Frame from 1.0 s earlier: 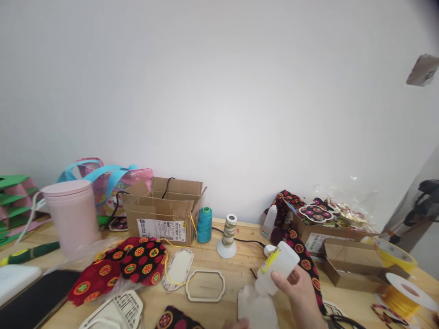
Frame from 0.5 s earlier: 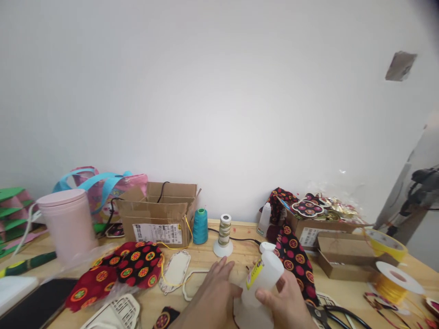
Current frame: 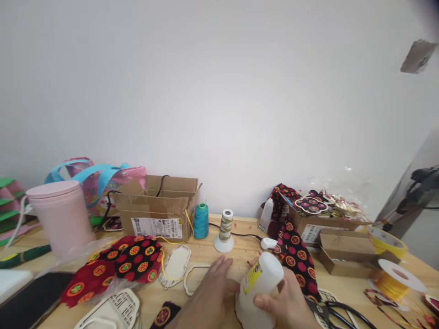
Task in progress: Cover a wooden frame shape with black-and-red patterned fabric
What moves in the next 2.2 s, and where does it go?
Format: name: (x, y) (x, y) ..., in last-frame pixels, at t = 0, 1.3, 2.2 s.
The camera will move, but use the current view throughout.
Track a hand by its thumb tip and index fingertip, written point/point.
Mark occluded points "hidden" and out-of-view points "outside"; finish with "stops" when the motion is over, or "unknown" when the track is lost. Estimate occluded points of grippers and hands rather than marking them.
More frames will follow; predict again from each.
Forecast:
white glue bottle with yellow label: (261, 282) (265, 285) (276, 283)
solid scalloped wooden plaque: (252, 314) (254, 311) (257, 306)
left hand: (231, 295)/(237, 288) (226, 310)/(240, 291) (216, 294)/(242, 290)
right hand: (260, 301)/(254, 273) (266, 312)/(256, 277) (274, 313)/(261, 274)

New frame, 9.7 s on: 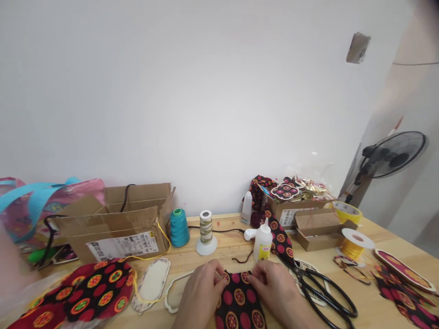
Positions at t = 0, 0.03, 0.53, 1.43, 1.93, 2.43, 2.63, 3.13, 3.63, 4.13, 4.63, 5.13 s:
black-and-red patterned fabric square: (239, 302) (239, 303) (239, 302) (247, 299) (243, 299) (238, 300) (237, 299) (240, 294) (239, 292) (227, 290) (229, 296) (231, 299)
left hand: (221, 280)/(224, 279) (221, 280)/(224, 279) (219, 275)/(223, 276) (237, 314)/(255, 295) (238, 293)/(243, 273) (223, 309)/(235, 289) (218, 305)/(233, 285) (232, 310)/(218, 278) (225, 313)/(220, 279) (218, 276)/(217, 272) (215, 275)/(221, 282) (218, 278)/(221, 284)
right hand: (252, 273)/(255, 283) (251, 273)/(255, 283) (255, 270)/(257, 281) (266, 296)/(265, 308) (252, 296)/(246, 282) (253, 305)/(241, 291) (253, 305)/(242, 291) (258, 309)/(253, 271) (257, 296)/(259, 264) (238, 294)/(236, 280) (243, 298)/(237, 292) (244, 302)/(239, 295)

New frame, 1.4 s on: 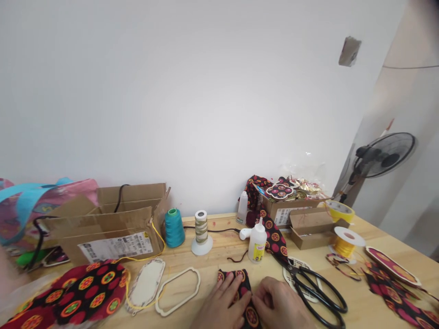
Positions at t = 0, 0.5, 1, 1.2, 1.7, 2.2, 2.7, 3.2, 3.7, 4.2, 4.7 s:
black-and-red patterned fabric square: (241, 298) (237, 298) (233, 299) (232, 299) (234, 293) (234, 291) (221, 290) (223, 296) (224, 299) (220, 305) (225, 315)
left hand: (232, 313)/(249, 294) (232, 293)/(237, 272) (217, 309)/(230, 289) (213, 305)/(227, 284) (226, 309)/(212, 278) (219, 312)/(215, 279) (212, 275)/(212, 272) (209, 274)/(216, 281) (212, 277)/(215, 284) (224, 286)/(218, 279) (224, 285)/(225, 290)
right hand: (260, 295)/(259, 307) (246, 295)/(240, 281) (246, 304)/(236, 290) (246, 304)/(236, 290) (252, 308)/(248, 270) (251, 295)/(254, 263) (232, 293)/(230, 280) (236, 297)/(231, 291) (237, 301)/(232, 294) (231, 300)/(226, 291) (230, 285)/(229, 294)

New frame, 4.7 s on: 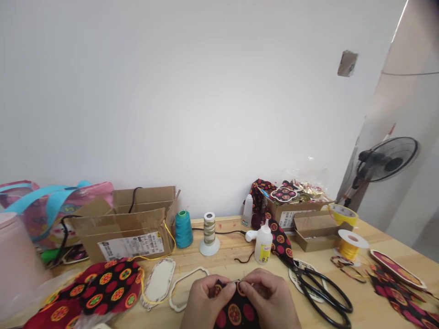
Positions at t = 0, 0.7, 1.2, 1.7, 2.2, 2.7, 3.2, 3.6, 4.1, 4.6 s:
black-and-red patterned fabric square: (235, 310) (236, 316) (239, 321) (241, 320) (242, 321) (247, 315) (249, 310) (246, 308) (235, 299) (232, 296)
left hand: (234, 282)/(234, 287) (235, 281)/(237, 300) (239, 285)/(241, 306) (240, 289)/(242, 298) (238, 288)/(239, 305) (239, 284)/(236, 301) (239, 287)/(238, 300) (237, 278)/(235, 306) (226, 270)/(230, 292) (220, 269)/(222, 291)
right hand: (240, 282)/(239, 290) (242, 281)/(243, 295) (237, 292)/(243, 303) (242, 280)/(245, 300) (241, 283)/(243, 299) (245, 278)/(245, 291) (250, 272)/(249, 282) (255, 265)/(249, 283) (249, 274)/(250, 300) (247, 280)/(244, 299)

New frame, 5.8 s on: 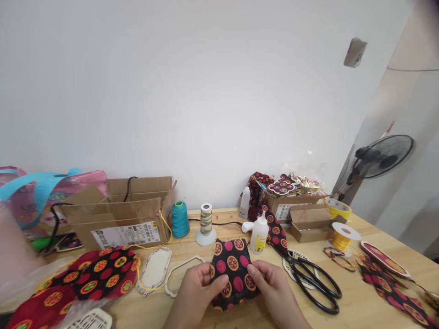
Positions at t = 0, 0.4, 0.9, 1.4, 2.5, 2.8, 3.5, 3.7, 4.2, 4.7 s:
black-and-red patterned fabric square: (233, 272) (238, 273) (235, 270) (234, 270) (239, 277) (240, 280) (238, 280) (240, 277) (239, 275) (236, 286)
left hand: (232, 275)/(231, 275) (238, 273)/(237, 273) (237, 273)/(235, 266) (232, 272)/(234, 271) (239, 287)/(237, 282) (238, 290)/(235, 284) (237, 290)/(234, 281) (235, 279)/(239, 282) (226, 263)/(232, 281) (230, 268)/(234, 273)
right hand: (246, 265)/(246, 282) (235, 273)/(236, 267) (246, 260)/(245, 279) (240, 283)/(237, 267) (248, 262)/(245, 270) (250, 261)/(243, 268) (248, 265)/(240, 265) (250, 261)/(242, 261) (249, 264)/(241, 263) (249, 263)/(241, 277)

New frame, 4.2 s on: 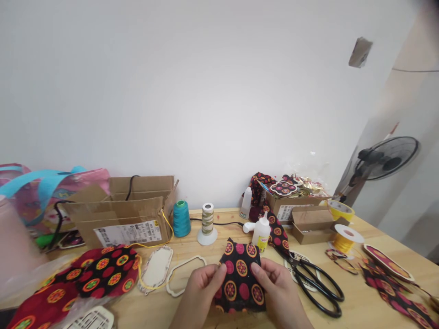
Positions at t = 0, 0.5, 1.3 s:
black-and-red patterned fabric square: (241, 276) (237, 287) (235, 285)
right hand: (251, 265)/(242, 264) (250, 264)/(243, 277) (247, 271)/(237, 269)

